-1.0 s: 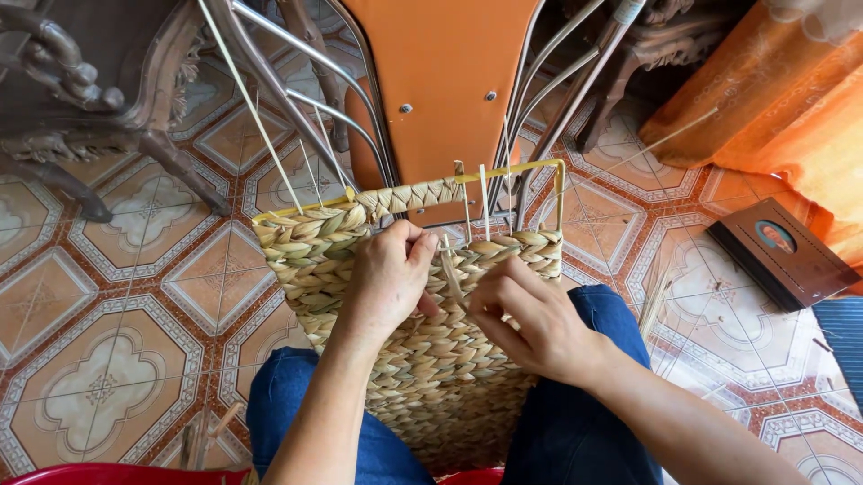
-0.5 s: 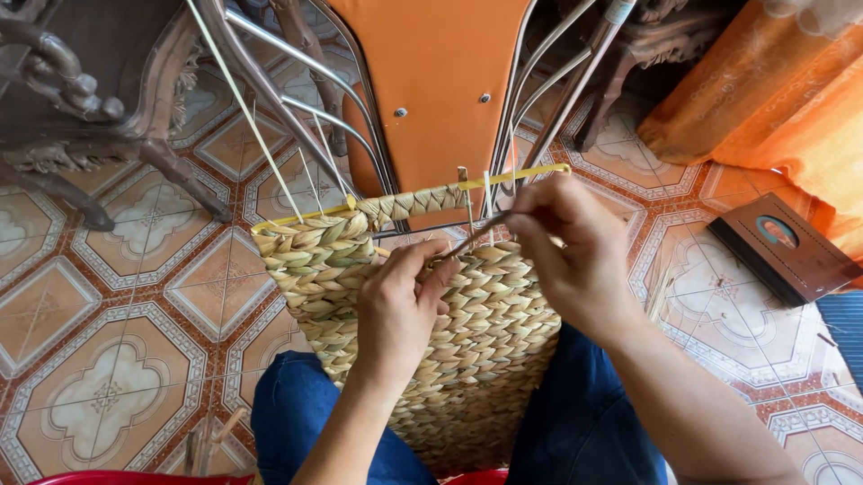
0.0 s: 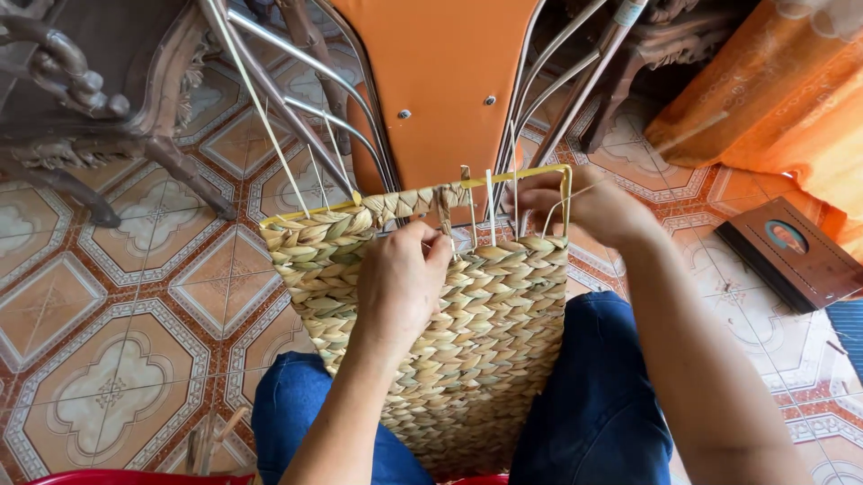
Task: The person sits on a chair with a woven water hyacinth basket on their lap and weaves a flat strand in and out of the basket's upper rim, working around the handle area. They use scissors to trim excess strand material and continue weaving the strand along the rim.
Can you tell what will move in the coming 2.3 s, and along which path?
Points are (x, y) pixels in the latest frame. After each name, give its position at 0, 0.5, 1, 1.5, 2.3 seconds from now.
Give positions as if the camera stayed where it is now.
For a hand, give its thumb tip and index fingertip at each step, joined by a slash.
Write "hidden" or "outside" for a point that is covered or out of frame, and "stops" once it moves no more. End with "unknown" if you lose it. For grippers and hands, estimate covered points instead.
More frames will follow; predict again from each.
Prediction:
flat water hyacinth strand: (444, 216) (449, 218) (443, 218) (449, 231) (450, 233)
left hand: (446, 233)/(444, 248) (439, 236)/(441, 260) (441, 246)/(445, 243) (456, 254)/(435, 249) (439, 243)/(441, 250)
right hand: (526, 196)/(514, 201) (458, 192)/(457, 198) (448, 204)/(460, 184) (462, 241)/(445, 230) (461, 243)/(453, 240)

